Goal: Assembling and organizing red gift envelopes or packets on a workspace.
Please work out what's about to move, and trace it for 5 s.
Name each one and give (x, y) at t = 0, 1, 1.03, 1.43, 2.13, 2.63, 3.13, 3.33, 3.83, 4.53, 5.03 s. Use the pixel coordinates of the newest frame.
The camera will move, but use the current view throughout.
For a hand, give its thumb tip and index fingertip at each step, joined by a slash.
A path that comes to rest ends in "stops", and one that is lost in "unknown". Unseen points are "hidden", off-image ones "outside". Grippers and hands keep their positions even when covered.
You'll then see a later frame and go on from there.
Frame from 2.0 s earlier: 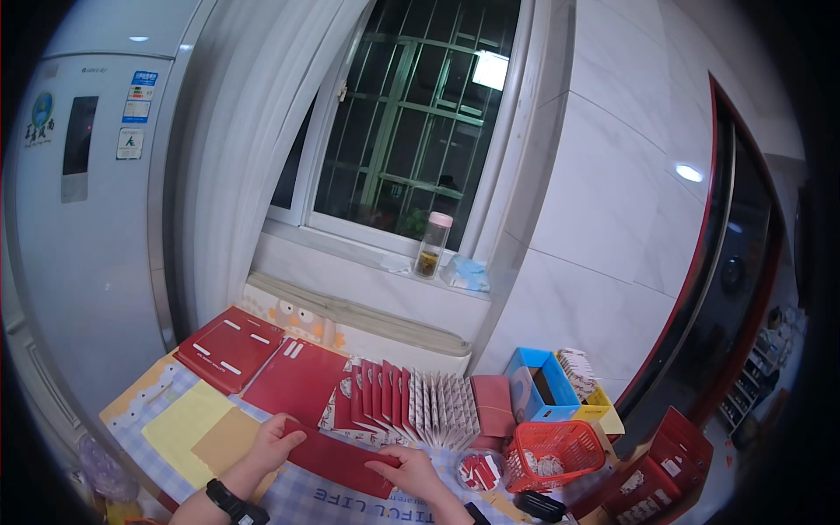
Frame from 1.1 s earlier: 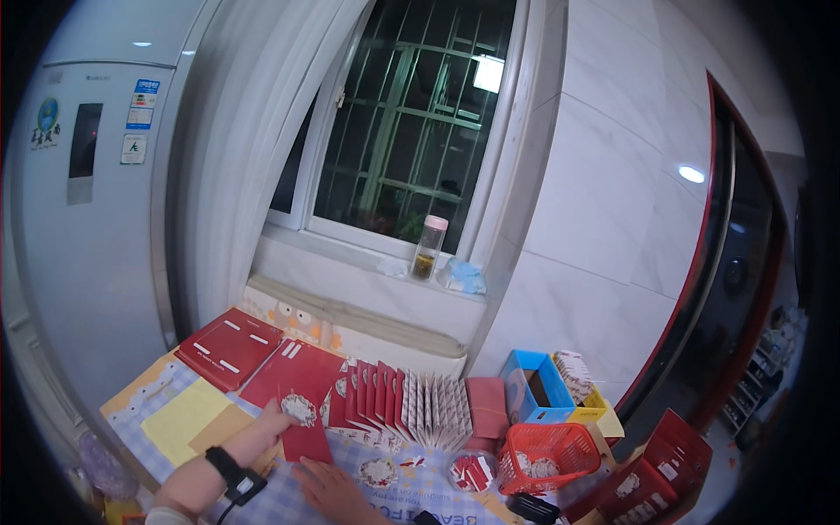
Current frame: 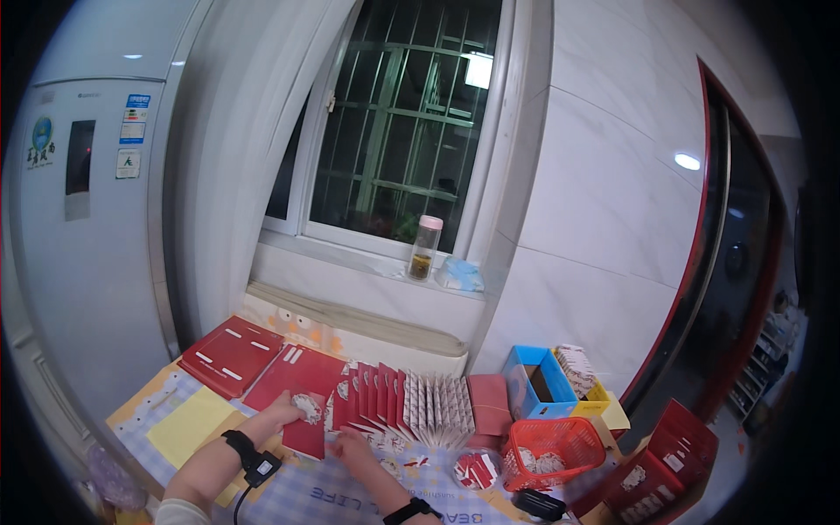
red envelope with wreath design: (306, 424) (342, 407) (340, 408) (344, 410) (342, 418) (341, 403) (336, 417) stops
left hand: (306, 416)/(297, 397) (337, 393)/(338, 392) (336, 395)/(334, 392) (338, 431)/(346, 419) (353, 408)/(362, 405) (378, 416)/(393, 412) (277, 433)/(283, 417) (257, 474)/(261, 447) (266, 479)/(265, 462) (223, 413)/(215, 405) (251, 390)/(235, 377)
right hand: (334, 447)/(333, 434) (358, 430)/(359, 425) (359, 431)/(358, 426) (327, 484)/(323, 472) (325, 495)/(322, 489) (321, 496)/(317, 491) (326, 495)/(322, 491) (326, 496)/(323, 491) (331, 496)/(328, 486) (331, 497)/(329, 487) (328, 498)/(325, 492)

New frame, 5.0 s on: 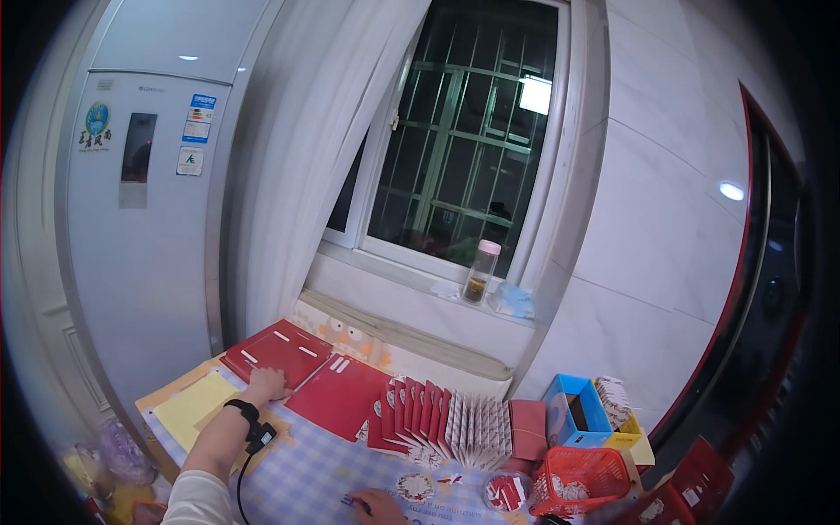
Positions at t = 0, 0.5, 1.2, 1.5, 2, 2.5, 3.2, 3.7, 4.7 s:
yellow paper sheet: (197, 409) (209, 413) (205, 393) (190, 337) (220, 428) (205, 423) stops
left hand: (293, 393)/(278, 379) (194, 392)/(186, 382) (174, 380)/(170, 371) (151, 330)/(149, 321) (176, 405)/(173, 404) (184, 382)/(176, 377) (96, 480)/(93, 481) unknown

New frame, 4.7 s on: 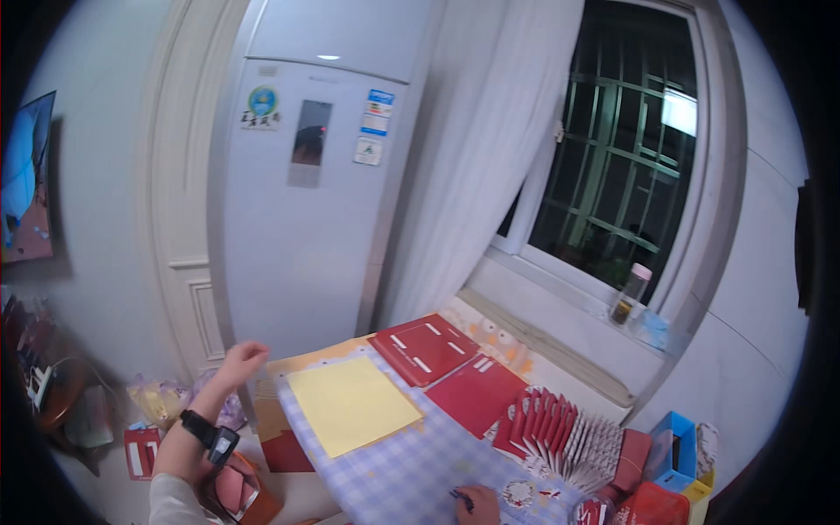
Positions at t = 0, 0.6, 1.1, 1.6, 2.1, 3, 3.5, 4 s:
red money wallet packaging card: (425, 346) (425, 346) (429, 346) (424, 345) (426, 345) (429, 342) (501, 394) (539, 443)
left hand: (265, 357)/(266, 353) (428, 387)/(419, 373) (424, 386)/(415, 374) (422, 388)/(413, 373) (422, 379)/(414, 369) (414, 364)/(415, 357) (462, 323)/(465, 325) (496, 362)/(499, 361)
right hand: (462, 500)/(463, 490) (455, 501)/(455, 493) (454, 501)/(455, 492) (454, 501)/(454, 492) (453, 501)/(454, 492) (452, 501)/(453, 490) (542, 463)/(564, 446) (594, 465)/(601, 455)

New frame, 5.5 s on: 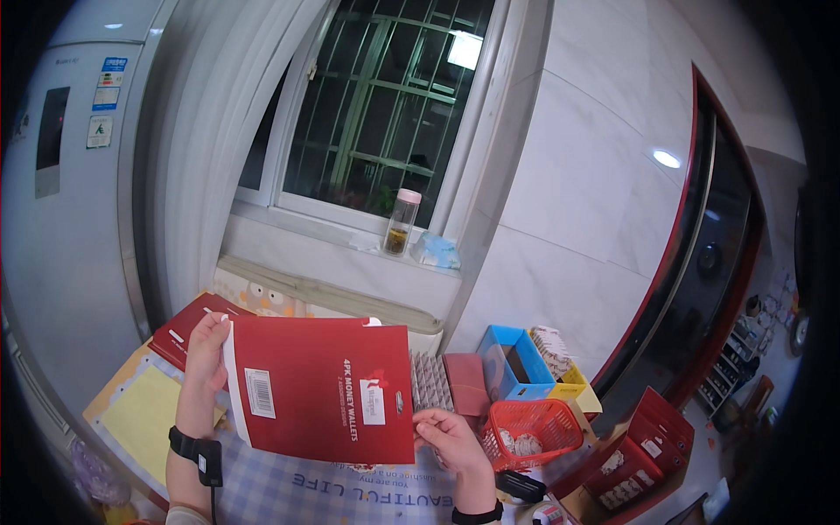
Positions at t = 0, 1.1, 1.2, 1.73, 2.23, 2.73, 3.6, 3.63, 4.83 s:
red money wallet packaging card: (322, 390) (266, 318) (271, 323) (283, 348) (285, 344) (291, 353) (289, 349) (289, 349) (350, 406)
round paper wreath decoration: hidden (360, 455) (360, 455) (362, 456) (359, 458) (523, 408) (520, 443) stops
left hand: (226, 320)/(228, 320) (162, 303)/(165, 303) (163, 302)/(166, 304) (168, 305)/(172, 306) (173, 305)/(177, 305) (182, 308)/(185, 308) (180, 308)/(183, 307) (182, 308)/(185, 307) (265, 343)/(263, 336)
right hand: (415, 432)/(409, 423) (359, 461)/(376, 439) (360, 456)/(375, 436) (356, 461)/(367, 436) (357, 452)/(370, 438) (536, 410)/(546, 400) (389, 434)/(388, 427) (389, 434)/(388, 427) (417, 408)/(444, 384)

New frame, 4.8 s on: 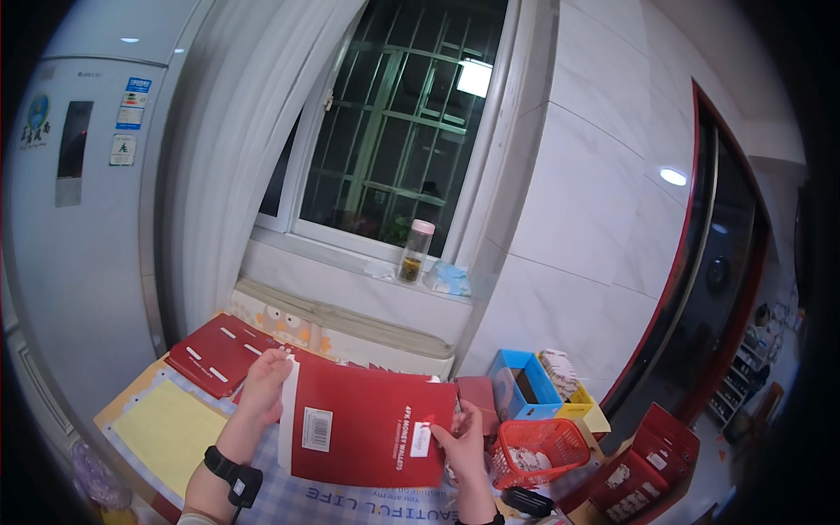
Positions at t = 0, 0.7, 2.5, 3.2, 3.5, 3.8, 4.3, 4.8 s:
red money wallet packaging card: (369, 424) (393, 433) (384, 455) (367, 469) (365, 474) (375, 474) (360, 468) (350, 461)
left hand: (289, 363)/(288, 358) (315, 401)/(315, 381) (375, 470)/(371, 462) (374, 492)/(370, 484) (365, 499)/(361, 487) (364, 500)/(368, 489) (350, 485)/(352, 481) (350, 491)/(364, 487)
right hand: (432, 427)/(457, 405) (468, 420)/(470, 417) (393, 466)/(408, 450) (390, 482)/(392, 471) (388, 489)/(386, 478) (386, 499)/(383, 486) (387, 492)/(397, 482) (390, 492)/(384, 481)

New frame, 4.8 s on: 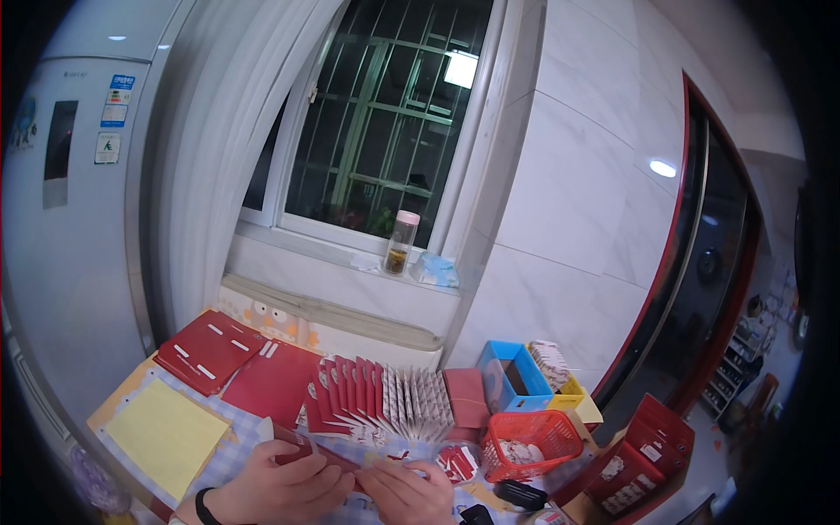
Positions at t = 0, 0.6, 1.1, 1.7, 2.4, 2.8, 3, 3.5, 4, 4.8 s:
red money wallet packaging card: (332, 457) (339, 442) (375, 407) (391, 396) (403, 413) (404, 424) (403, 426) (394, 439) (393, 442) (385, 445)
left hand: (333, 488)/(347, 484) (276, 452)/(286, 448) (291, 410)/(297, 400) (317, 398)/(326, 385) (332, 477)/(338, 452) (345, 465)/(346, 458) (348, 466)/(346, 461) (337, 506)/(366, 477) (334, 478)/(332, 454) (337, 461)/(334, 457)
right hand: (374, 488)/(368, 478) (434, 467)/(426, 458) (440, 441)/(495, 416) (432, 434)/(438, 415) (403, 454)/(378, 434) (390, 455)/(382, 433) (388, 463)/(390, 443) (381, 480)/(369, 448) (387, 470)/(383, 449) (387, 472)/(390, 451)

